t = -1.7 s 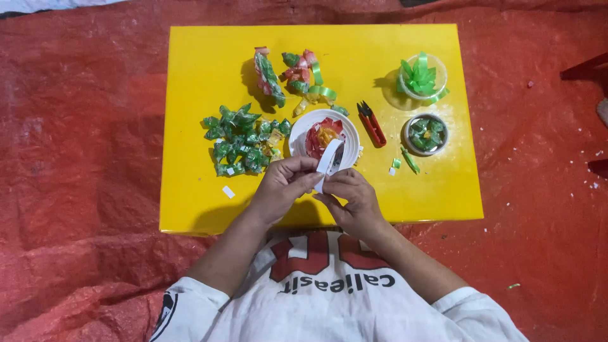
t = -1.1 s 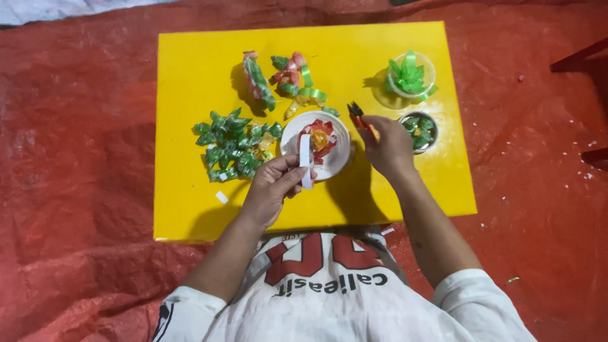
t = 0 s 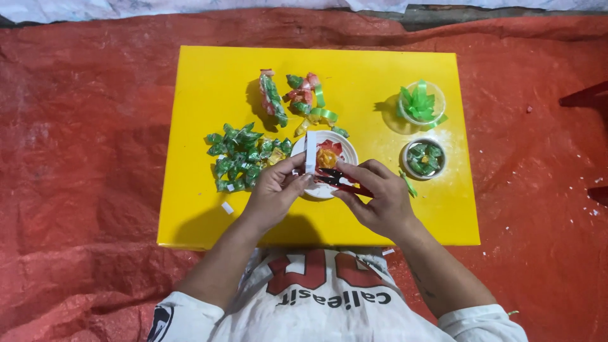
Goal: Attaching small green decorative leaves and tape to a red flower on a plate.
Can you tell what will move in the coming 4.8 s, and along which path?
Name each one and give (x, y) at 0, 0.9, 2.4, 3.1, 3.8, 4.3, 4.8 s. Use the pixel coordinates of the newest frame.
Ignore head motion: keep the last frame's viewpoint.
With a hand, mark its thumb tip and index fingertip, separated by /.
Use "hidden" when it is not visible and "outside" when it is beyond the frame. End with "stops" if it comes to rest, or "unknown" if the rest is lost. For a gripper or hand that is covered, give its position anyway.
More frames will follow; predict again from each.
roll of white double-sided tape: (311, 156) (315, 160) (289, 195) (279, 204) (288, 196) (288, 190) (288, 173)
red thread snips: (342, 184) (338, 175) (369, 181) (377, 170) (372, 171) (361, 163) (361, 163)
left hand: (310, 178)/(315, 155) (316, 184)/(308, 152) (289, 187)/(293, 187) (280, 193)/(278, 202) (292, 193)/(291, 200) (286, 187)/(293, 180) (299, 198)/(309, 179)
right hand: (336, 192)/(338, 164) (339, 180)/(334, 165) (360, 187)/(364, 168) (369, 176)/(379, 160) (372, 187)/(378, 173) (314, 197)/(309, 191) (311, 187)/(309, 186)

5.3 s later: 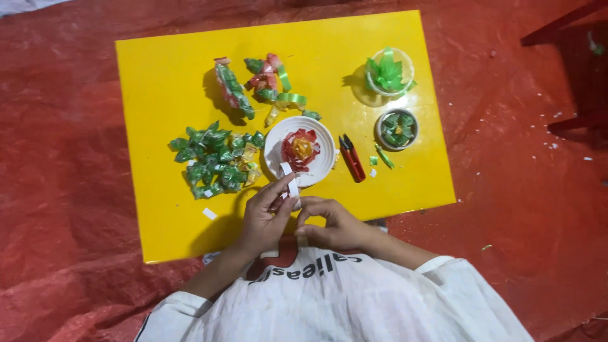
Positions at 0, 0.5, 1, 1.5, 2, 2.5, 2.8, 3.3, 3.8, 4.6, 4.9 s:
roll of white double-sided tape: (290, 186) (356, 148) (361, 160) stops
small red petal: (278, 200) (262, 169) (274, 173) (290, 178) (291, 185) (295, 183) (293, 181) (296, 180) (296, 181) (299, 184) (301, 184)
left hand: (293, 201)/(292, 173) (265, 177)/(257, 152) (279, 185)/(277, 162) (292, 191)/(284, 175) (298, 193)/(292, 181) (292, 191)/(292, 181) (290, 190)/(292, 179) (290, 191)/(295, 178) (289, 191)/(294, 180) (293, 187)/(299, 178) (298, 190)/(296, 170)
right hand: (297, 233)/(298, 233) (367, 144)/(365, 146) (367, 169)/(369, 166) (331, 180)/(337, 152) (303, 181)/(318, 131) (302, 186)/(299, 175) (304, 182)/(296, 181) (305, 179)/(298, 178) (304, 183)/(299, 178) (306, 175)/(300, 181) (321, 164)/(304, 174)

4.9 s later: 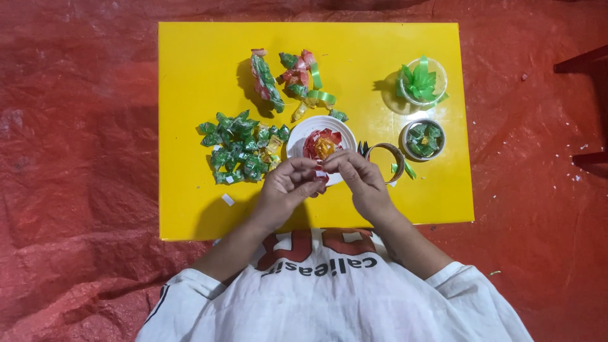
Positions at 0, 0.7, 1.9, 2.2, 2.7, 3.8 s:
small red petal: (321, 180) (342, 193) (326, 161) stops
left hand: (317, 185)/(317, 165) (312, 198)/(308, 189) (311, 177)/(311, 121) (314, 177)/(312, 125) (314, 177)/(312, 127) (310, 174)/(312, 125)
right hand: (344, 162)/(325, 170) (342, 193)/(341, 187) (327, 165)/(326, 161) stops

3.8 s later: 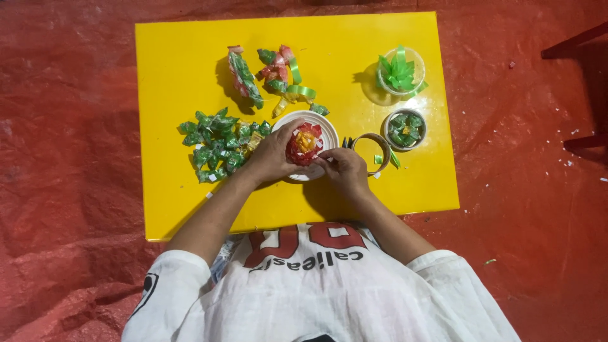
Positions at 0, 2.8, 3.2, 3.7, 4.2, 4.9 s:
left hand: (304, 171)/(303, 121) (124, 211)/(68, 207) (298, 184)/(290, 155) (319, 174)/(312, 120) (320, 171)/(313, 119) (326, 171)/(321, 121)
right hand: (320, 161)/(322, 158) (502, 170)/(526, 155) (365, 160)/(373, 146) (333, 167)/(338, 146) (334, 159)/(339, 142) (342, 148)/(339, 139)

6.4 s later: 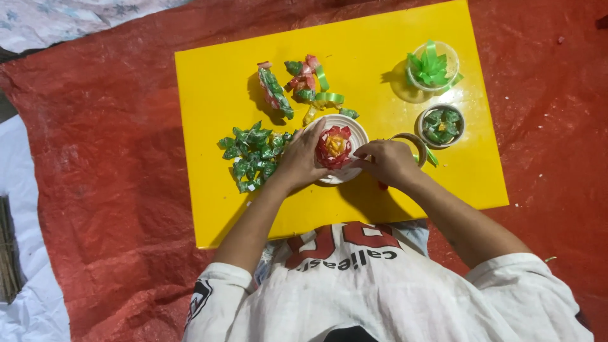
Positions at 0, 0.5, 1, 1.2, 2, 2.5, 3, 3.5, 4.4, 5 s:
strip of red petals and green leaves: (274, 90) (274, 90) (275, 93) (288, 95) (305, 159) (307, 177) (198, 160) (243, 168) (265, 159) (264, 174)
small clump of green leaves: hidden hidden hidden hidden (319, 140) (317, 156) (354, 145) (277, 138) (247, 112) (247, 112)
left hand: (330, 170)/(323, 119) (297, 158)/(284, 134) (276, 109)/(268, 91) (286, 118)/(288, 87) (284, 157)/(298, 150) (310, 173)/(304, 178) (172, 154)/(176, 167) (222, 144)/(239, 151) (259, 151)/(269, 148) (236, 163)/(245, 168)
right hand: (357, 162)/(357, 154) (359, 178)/(360, 173) (345, 202)/(343, 198) (343, 201)/(341, 196) (314, 158)/(311, 117) (312, 174)/(307, 135) (350, 155)/(350, 112) (263, 192)/(261, 107) (277, 156)/(265, 144) (281, 154)/(264, 156)

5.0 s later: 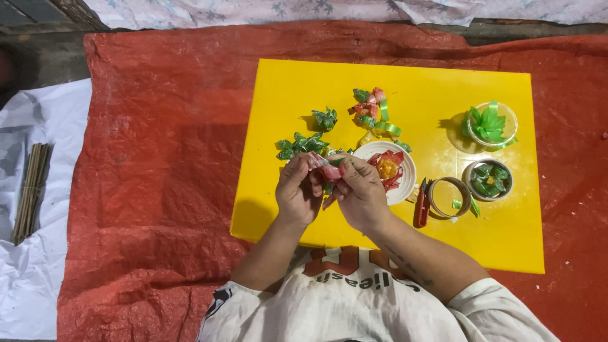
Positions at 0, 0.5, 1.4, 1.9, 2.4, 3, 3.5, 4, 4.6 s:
strip of red petals and green leaves: (330, 173) (347, 148) (339, 145) stops
small red petal: hidden hidden (339, 164) (341, 174) (343, 177) (346, 197) (332, 170) (331, 156) (339, 175)
left hand: (301, 160)/(308, 166) (262, 149)/(273, 145) (336, 172)/(339, 154) (346, 181)/(350, 164) (344, 182)/(346, 165) (344, 198)/(351, 199) (324, 167)/(333, 162) (326, 157)/(326, 153) (346, 186)/(343, 172)
right hand: (346, 160)/(329, 159) (372, 132)/(359, 131) (354, 167)/(350, 158) (365, 177)/(359, 166) (362, 178)/(354, 174) (360, 190)/(352, 192) (355, 193)/(354, 192) (379, 229)/(371, 228) (362, 245)/(358, 243)

